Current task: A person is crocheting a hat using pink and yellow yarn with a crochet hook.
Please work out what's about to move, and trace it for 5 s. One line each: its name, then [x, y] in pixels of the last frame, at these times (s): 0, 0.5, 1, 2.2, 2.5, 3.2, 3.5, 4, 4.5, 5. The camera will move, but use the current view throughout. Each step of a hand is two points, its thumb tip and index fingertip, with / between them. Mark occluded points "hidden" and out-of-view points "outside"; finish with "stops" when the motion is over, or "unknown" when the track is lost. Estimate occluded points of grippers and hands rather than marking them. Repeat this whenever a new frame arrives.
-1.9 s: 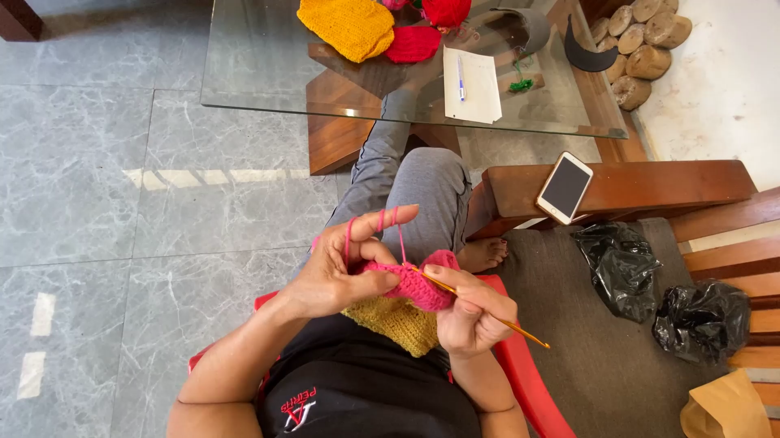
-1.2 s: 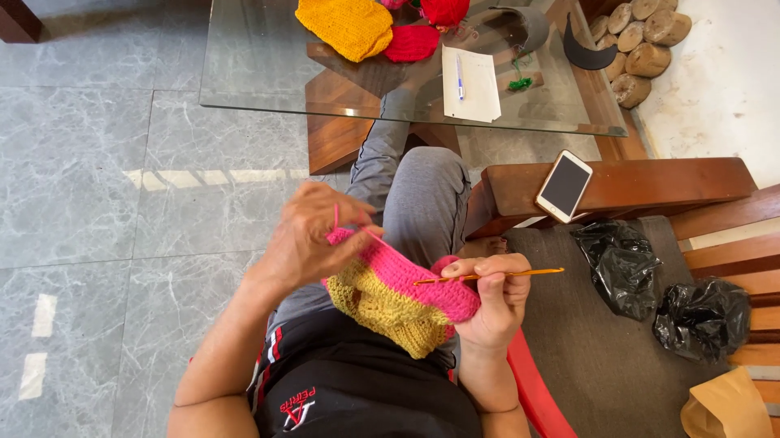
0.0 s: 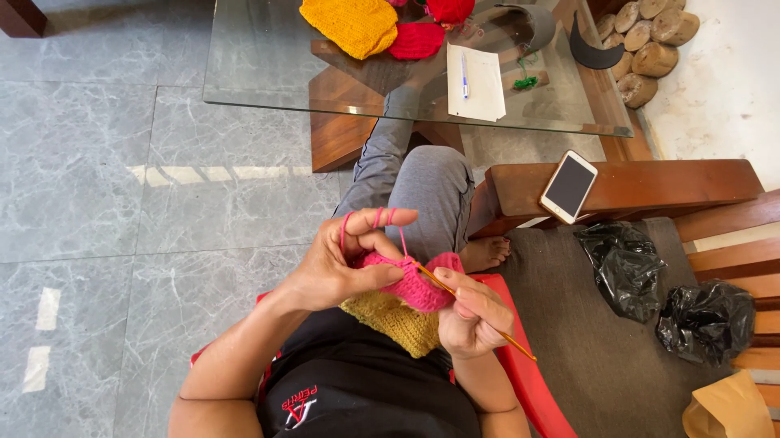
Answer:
orange crochet hook: [475, 309] [481, 319] [452, 267] [467, 151] [493, 207] [472, 260] [495, 270] [486, 266] stops
pink and yellow crocheted hat: [402, 304] [403, 307] [399, 303] [407, 243] [413, 257] [396, 287] [396, 283] [392, 293] stops
left hand: [403, 279]/[413, 215] [406, 292]/[421, 246] [409, 263]/[414, 243] [443, 153]/[438, 151] [464, 197]/[465, 193] [444, 264]/[454, 230] [426, 229]/[417, 226] [408, 289]/[435, 230] [381, 276]/[353, 281] [415, 277]/[426, 217]
right hand: [472, 313]/[464, 298] [473, 314]/[467, 308] [442, 265]/[437, 262] [426, 238]/[442, 200] [502, 212]/[510, 173] [458, 248]/[464, 246] [495, 269]/[498, 265] stops

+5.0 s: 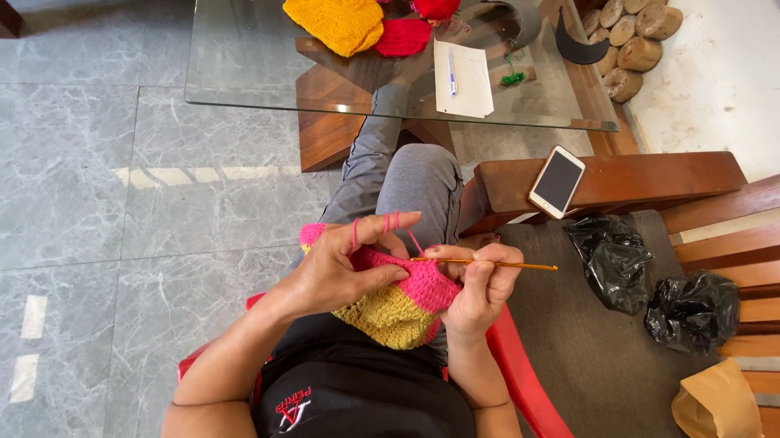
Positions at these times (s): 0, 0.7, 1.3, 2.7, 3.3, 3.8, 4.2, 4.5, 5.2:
orange crochet hook: [484, 263] [459, 301] [453, 256] [448, 281] [458, 264] [457, 263] [430, 279] [437, 270] [470, 294]
left hand: [407, 278]/[417, 218] [406, 267]/[396, 196] [411, 278]/[397, 188] [412, 270]/[414, 212] [410, 277]/[407, 242] [350, 258]/[371, 258] [418, 269]/[400, 199] [415, 274]/[398, 189] [397, 266]/[400, 221]
right hand: [490, 262]/[486, 260] [436, 288]/[446, 288] [449, 254]/[449, 253] [433, 278]/[433, 271] [457, 265]/[446, 262] [462, 259]/[451, 259] [415, 269]/[419, 269] [427, 271]/[424, 264] [470, 297]/[465, 284]

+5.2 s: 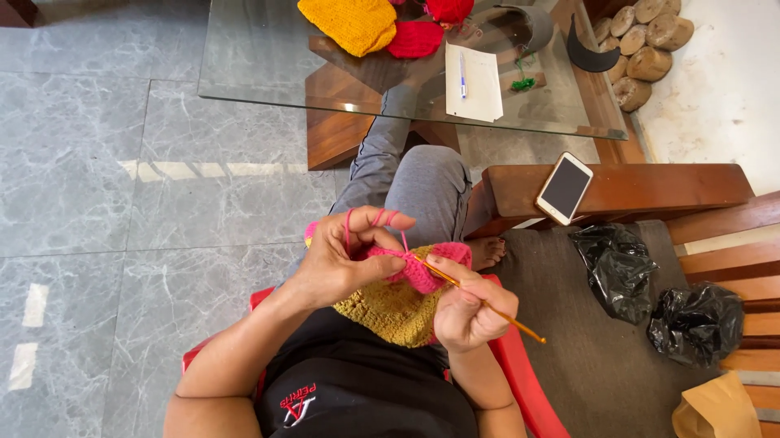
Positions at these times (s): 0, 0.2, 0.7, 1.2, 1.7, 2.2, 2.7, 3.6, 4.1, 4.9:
orange crochet hook: [478, 297] [485, 284] [478, 270] [453, 288] [457, 302] [480, 311] [454, 273] [452, 210] [477, 252] [489, 270]
pink and yellow crocheted hat: [392, 294] [394, 295] [392, 291] [394, 290] [392, 297] [394, 300] [391, 294] [395, 270] [392, 270] [392, 281]
left hand: [406, 266]/[410, 222] [407, 268]/[408, 232] [379, 211]/[377, 196] [425, 274]/[405, 196] [407, 282]/[416, 210] [403, 288]/[419, 235] [418, 280]/[422, 237] [404, 210]/[414, 212] [433, 239]/[439, 226] [419, 279]/[426, 194]
right hand: [478, 300]/[472, 286] [493, 288]/[476, 281] [485, 268]/[471, 268] [439, 281]/[441, 281] [446, 305]/[445, 293] [475, 317]/[469, 304] [450, 269]/[443, 266] [498, 253]/[500, 241] [462, 250]/[448, 240] [474, 265]/[463, 260]

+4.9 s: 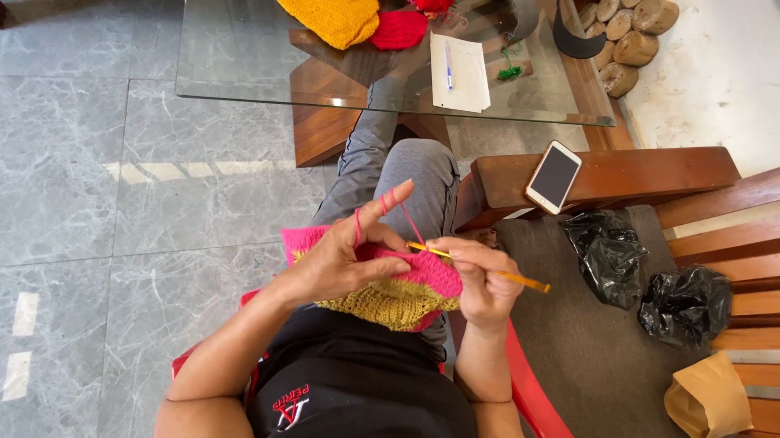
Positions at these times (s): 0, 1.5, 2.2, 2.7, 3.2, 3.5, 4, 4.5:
orange crochet hook: [478, 265] [426, 285] [436, 276] [443, 267] [466, 260] [452, 284] [443, 276] [472, 289]
left hand: [408, 277]/[412, 191] [410, 275]/[408, 215] [407, 262]/[402, 209] [409, 278]/[402, 245] [359, 237]/[353, 253] [420, 278]/[391, 187] [415, 281]/[393, 187] [399, 270]/[395, 198]
right hand: [463, 261]/[452, 255] [406, 274]/[412, 269] [426, 279]/[424, 266] [438, 269]/[425, 259] [470, 258]/[452, 258] [442, 280]/[438, 268] [431, 271]/[426, 261] [460, 285]/[450, 272]

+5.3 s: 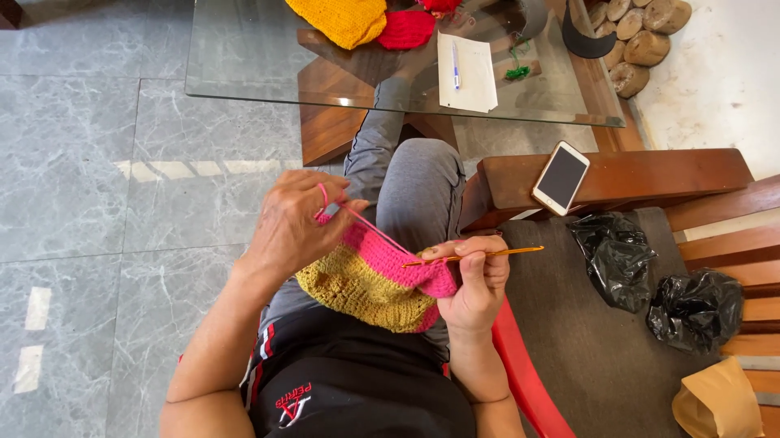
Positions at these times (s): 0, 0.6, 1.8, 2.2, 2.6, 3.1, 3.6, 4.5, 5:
orange crochet hook: [474, 257] [433, 286] [470, 269] [485, 252] [480, 272] [481, 255] [484, 288] [444, 283] [461, 289]
left hand: [364, 206]/[351, 215] [419, 274]/[377, 186] [410, 272]/[409, 211] [365, 228]/[350, 239] [397, 298]/[384, 163] [411, 276]/[375, 161] [406, 269]/[378, 169] [425, 287]/[412, 200] [408, 277]/[404, 190]
right hand: [482, 254]/[464, 255] [414, 276]/[415, 276] [473, 270]/[458, 264] [490, 247]/[473, 247] [473, 271]/[458, 263] [493, 255]/[477, 245] [473, 283]/[432, 268] [428, 279]/[427, 265] [454, 295]/[444, 275]

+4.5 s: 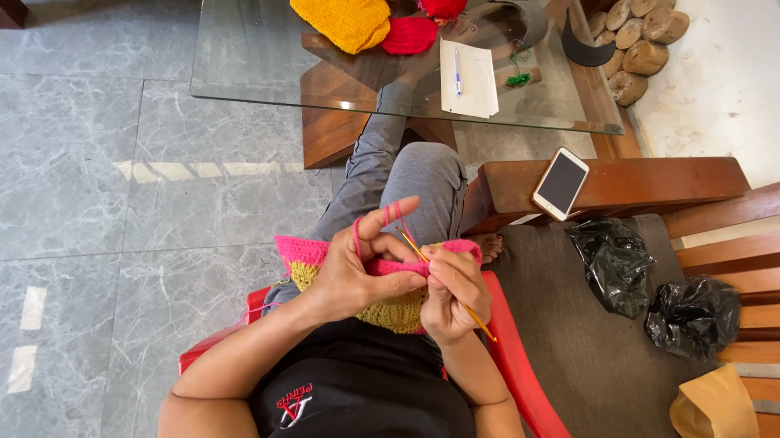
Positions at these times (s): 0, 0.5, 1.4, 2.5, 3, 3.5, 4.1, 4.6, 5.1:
orange crochet hook: [447, 285] [463, 291] [490, 265] [474, 311] [466, 320] [470, 322] [485, 311] [448, 281] [456, 266]
left hand: [428, 288]/[416, 202] [412, 278]/[408, 192] [372, 215]/[363, 216] [405, 288]/[389, 174] [400, 297]/[402, 186] [399, 283]/[394, 189] [401, 296]/[414, 202] [422, 280]/[398, 185] [407, 280]/[410, 200]
right hand: [432, 280]/[430, 267] [457, 296]/[447, 277] [497, 263]/[476, 266] [468, 303]/[459, 298] [452, 321]/[449, 304] [461, 334]/[459, 311] [479, 320]/[468, 303] [440, 278]/[434, 270] [460, 265]/[452, 256]

